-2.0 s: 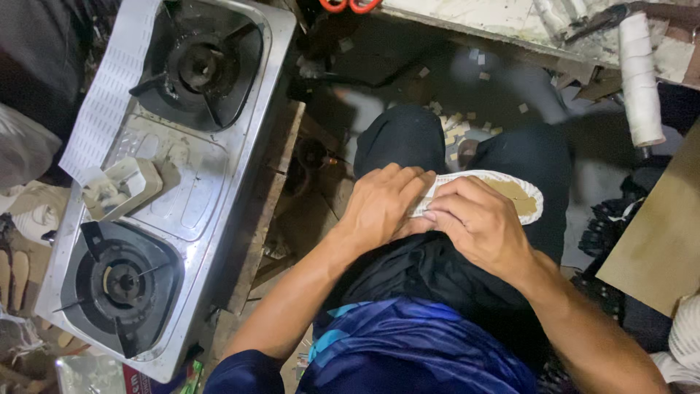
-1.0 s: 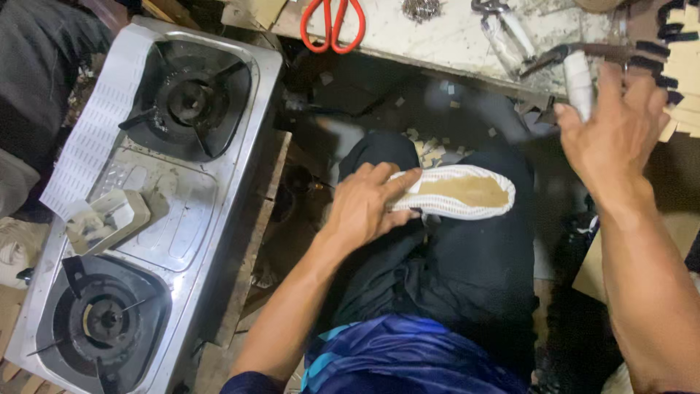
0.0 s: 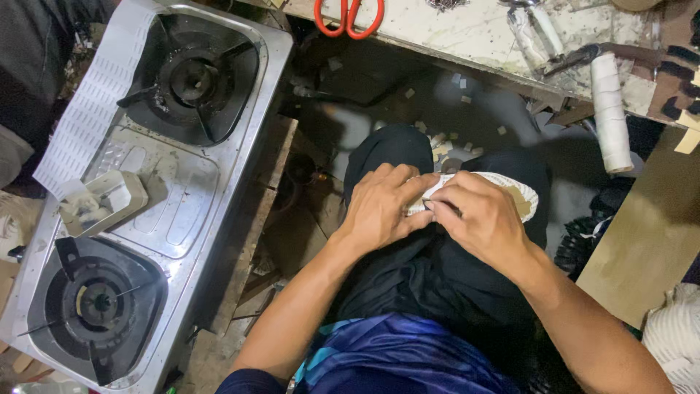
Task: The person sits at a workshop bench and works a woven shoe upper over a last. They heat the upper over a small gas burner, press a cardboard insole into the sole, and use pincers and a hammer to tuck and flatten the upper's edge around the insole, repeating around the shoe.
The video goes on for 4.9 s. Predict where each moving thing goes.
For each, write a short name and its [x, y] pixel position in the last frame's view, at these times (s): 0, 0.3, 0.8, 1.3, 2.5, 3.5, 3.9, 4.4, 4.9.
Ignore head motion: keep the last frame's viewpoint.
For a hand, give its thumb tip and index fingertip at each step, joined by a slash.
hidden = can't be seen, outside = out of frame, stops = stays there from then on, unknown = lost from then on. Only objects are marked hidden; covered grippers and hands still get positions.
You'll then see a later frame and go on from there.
white woven shoe with strap on a last: [465, 190] [458, 205] [469, 195] [472, 195] [449, 205] [449, 205] [448, 214] [447, 193] [444, 194]
hammer with white wrapped handle: [608, 96] [608, 96] [617, 87] [491, 254] [482, 251] [479, 263] [556, 219] [575, 186] [565, 180]
cardboard insole strip: hidden hidden hidden hidden hidden [347, 39] [443, 240] [451, 198] [458, 193]
left hand: [434, 216]/[437, 179] [438, 216]/[436, 180] [437, 213]/[435, 176] [439, 215]/[435, 176] outside [330, 31]/[326, 44] [405, 241]/[405, 236] [392, 184]/[403, 165] [412, 189]/[404, 169]
right hand: [432, 204]/[435, 200] [441, 193]/[450, 175] [610, 121]/[638, 97] [472, 282]/[482, 249] [454, 263]/[469, 250] [455, 272]/[481, 251] [495, 241]/[515, 224] [515, 203]/[538, 192] [513, 198]/[535, 185]

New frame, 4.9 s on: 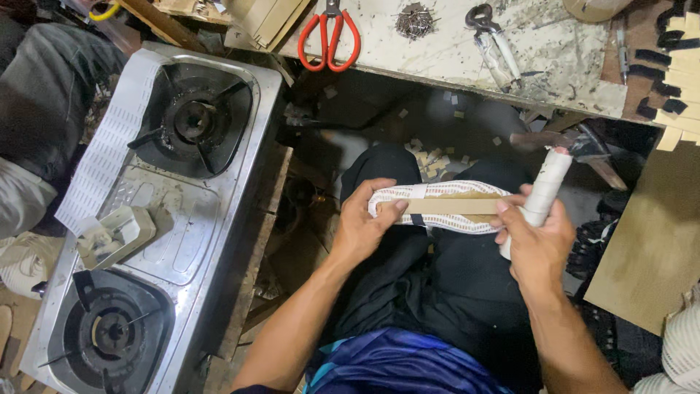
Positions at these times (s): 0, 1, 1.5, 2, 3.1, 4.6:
white woven shoe with strap on a last: [440, 208] [434, 212] [426, 217] [418, 215] [427, 209] [395, 250]
hammer with white wrapped handle: [545, 186] [570, 245] [503, 298] [514, 255] [615, 98] [612, 92]
cardboard insole strip: [448, 206] [449, 212] [440, 218] [434, 221] [442, 215] [430, 279]
pincers with white handles: [491, 42] [491, 42] [491, 42] [491, 42] [491, 42] [474, 296]
left hand: [402, 205]/[394, 186] [397, 210]/[390, 195] [389, 220]/[383, 201] [385, 219]/[380, 200] [390, 211]/[386, 194] [365, 290]/[356, 274]
right hand: [503, 207]/[524, 193] [526, 258]/[539, 247] [469, 295]/[473, 286] [479, 265]/[494, 240] [605, 138]/[620, 103] [488, 318]/[461, 281]

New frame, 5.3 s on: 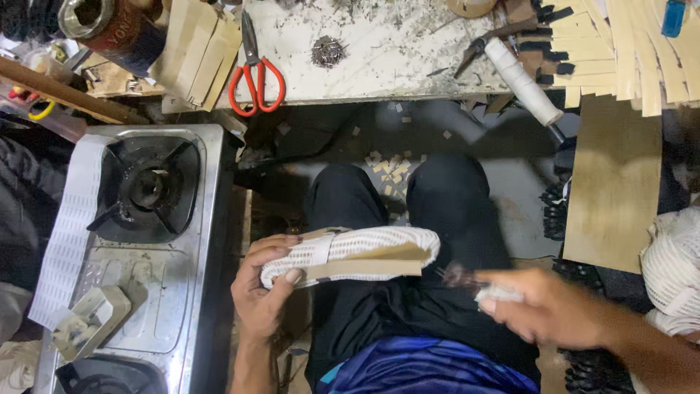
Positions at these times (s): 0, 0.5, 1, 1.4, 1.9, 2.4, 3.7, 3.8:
white woven shoe with strap on a last: [350, 256] [401, 221] [403, 221] [401, 212] [395, 212] [395, 212] [428, 266] [438, 262]
hammer with white wrapped handle: [512, 71] [512, 71] [512, 71] [505, 60] [513, 250] [499, 227] [480, 78] [475, 71]
cardboard insole strip: [363, 267] [409, 223] [413, 221] [410, 209] [401, 209] [401, 209] hidden hidden
pincers with white handles: [479, 286] [373, 55] [387, 37] [401, 54] stops
left hand: [299, 270]/[287, 252] [357, 225]/[351, 212] [361, 225]/[355, 212] [357, 216]/[350, 204] [350, 216]/[345, 203] [351, 215]/[343, 203] [395, 311]/[397, 256] [418, 283]/[417, 234]
right hand: [489, 301]/[466, 285] [390, 79]/[392, 75] [393, 61]/[407, 37] [489, 81]/[506, 50] [494, 245]/[480, 231] [492, 241]/[493, 221] [486, 103]/[491, 68] [482, 100]/[485, 66]

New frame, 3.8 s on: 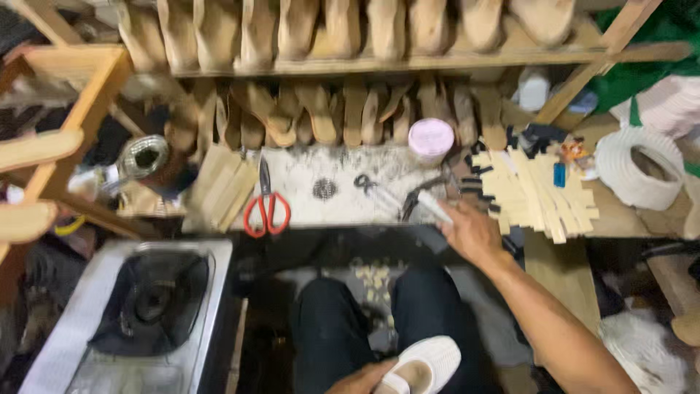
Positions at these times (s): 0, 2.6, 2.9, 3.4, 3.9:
wooden shoe last: hidden outside [360, 238] [372, 307] [378, 305]
left hand: [404, 392]/[400, 340] outside [325, 266]/[334, 245] [326, 302]/[330, 294] [334, 301]/[328, 291]
right hand: [441, 225]/[440, 201] [400, 299]/[406, 276] [396, 317]/[396, 281] [419, 325]/[393, 292] [413, 321]/[395, 291]

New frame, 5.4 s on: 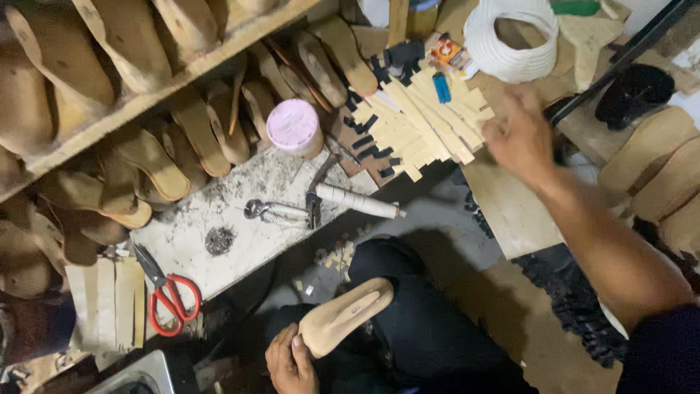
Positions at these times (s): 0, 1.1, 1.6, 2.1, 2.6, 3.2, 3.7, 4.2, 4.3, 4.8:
wooden shoe last: [346, 315] [349, 313] [351, 307] [350, 311] [349, 314] [352, 308] [361, 311] [349, 313] [350, 313] [357, 311]
white woven shoe upper: hidden hidden hidden [518, 19] [547, 16] [338, 308] [344, 323] [339, 321] [338, 321] [345, 320]
left hand: [296, 334]/[294, 323] [298, 326]/[294, 319] [303, 332]/[300, 322] [300, 336]/[298, 325] [296, 336]/[295, 326] [295, 322]/[302, 293] [299, 364]/[302, 364] [295, 348]/[297, 354] [294, 349]/[294, 357] [290, 357]/[291, 365]
right hand: [480, 129]/[492, 98] [512, 72]/[513, 56] unknown

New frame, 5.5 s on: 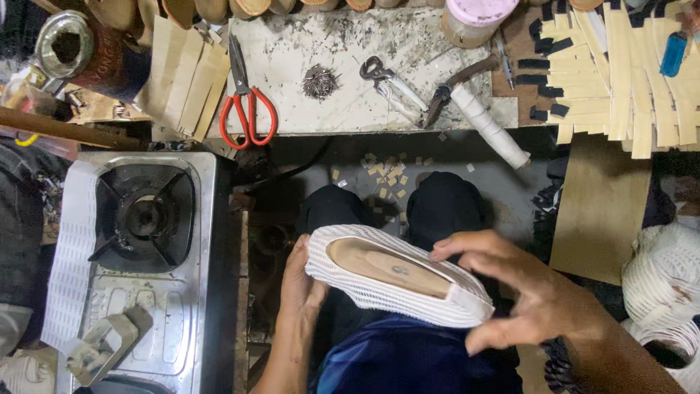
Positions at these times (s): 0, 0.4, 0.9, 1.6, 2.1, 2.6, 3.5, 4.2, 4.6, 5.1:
wooden shoe last: [388, 270] [389, 283] [403, 296] [417, 326] [422, 336] [423, 347] [415, 328] [409, 310] [408, 306] [415, 318]
white woven shoe upper: [396, 280] [399, 310] [402, 277] [421, 362] [427, 368] [426, 375] [419, 364] [416, 343] [417, 340] [422, 355]
left hand: [307, 243]/[312, 240] [336, 252]/[348, 246] [390, 322]/[386, 251] [427, 384]/[430, 359] [434, 391]/[437, 362] [432, 388]/[427, 351] [426, 381]/[424, 350] [427, 375]/[419, 334] [427, 371]/[421, 330] [426, 375]/[426, 339]
right hand: [481, 355]/[475, 259] [441, 363]/[423, 320] [412, 309]/[403, 246] outside/[432, 358] outside/[449, 368] outside/[451, 384] [421, 207]/[418, 192] [338, 84]/[330, 72] [372, 87]/[363, 82] [461, 304]/[453, 296]

